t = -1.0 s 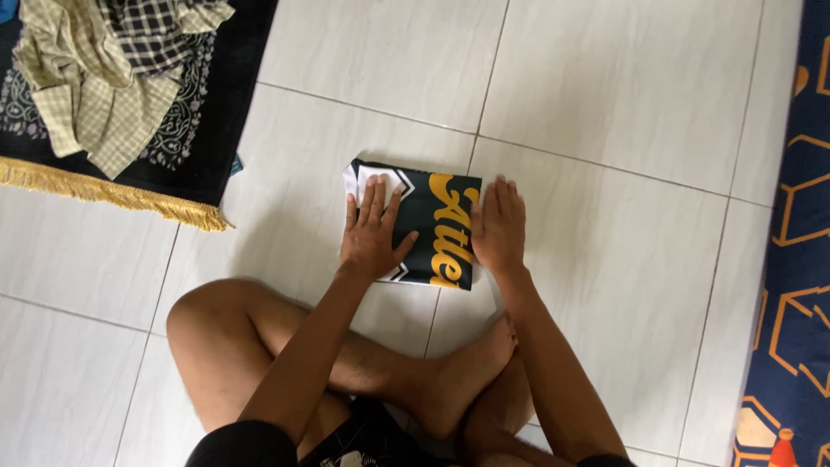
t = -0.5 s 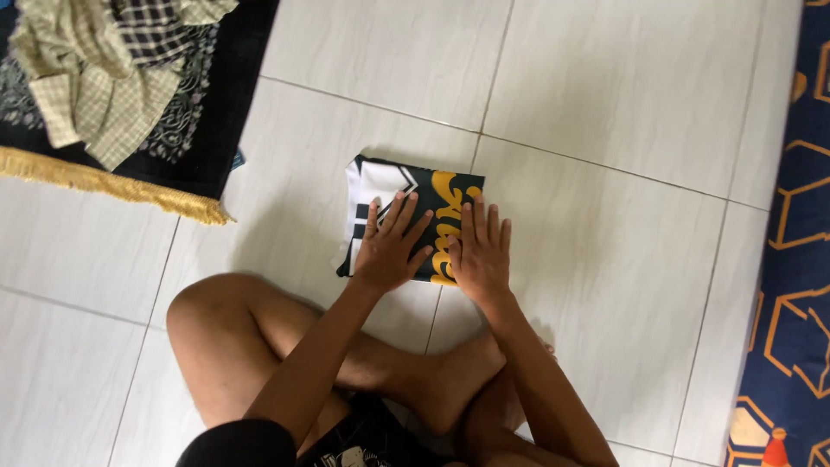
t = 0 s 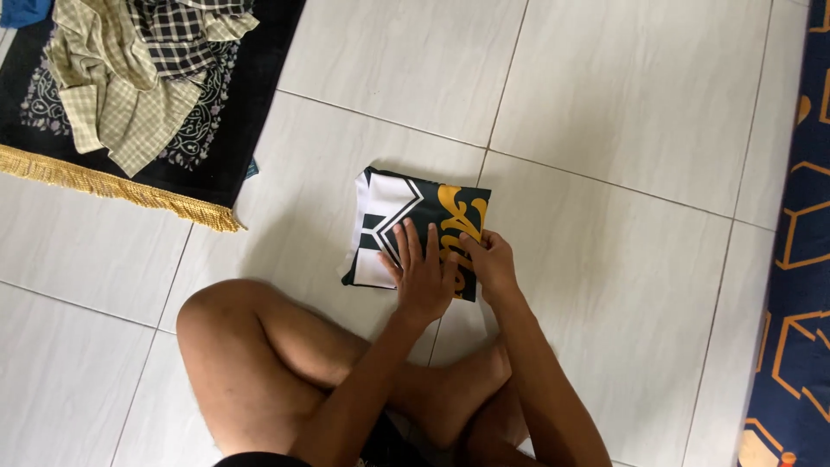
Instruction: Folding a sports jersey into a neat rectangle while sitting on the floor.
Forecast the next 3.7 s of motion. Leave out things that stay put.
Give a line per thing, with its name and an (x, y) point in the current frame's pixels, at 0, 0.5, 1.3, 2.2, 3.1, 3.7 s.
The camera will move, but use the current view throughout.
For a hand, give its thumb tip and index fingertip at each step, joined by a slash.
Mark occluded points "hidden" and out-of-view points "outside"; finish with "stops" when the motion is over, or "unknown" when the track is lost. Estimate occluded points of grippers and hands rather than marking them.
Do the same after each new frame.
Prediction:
green and white sports jersey: (418, 235) (433, 236) (459, 226) (465, 218) stops
left hand: (453, 254)/(432, 226) (439, 234)/(424, 229) (435, 204)/(432, 197) (452, 228)/(442, 199) (461, 292)/(459, 253) (461, 299)/(438, 285)
right hand: (457, 229)/(469, 233) (458, 228)/(468, 227) (459, 277)/(454, 284) (462, 252)/(481, 221) (463, 288)/(476, 241) (477, 282)/(469, 262)

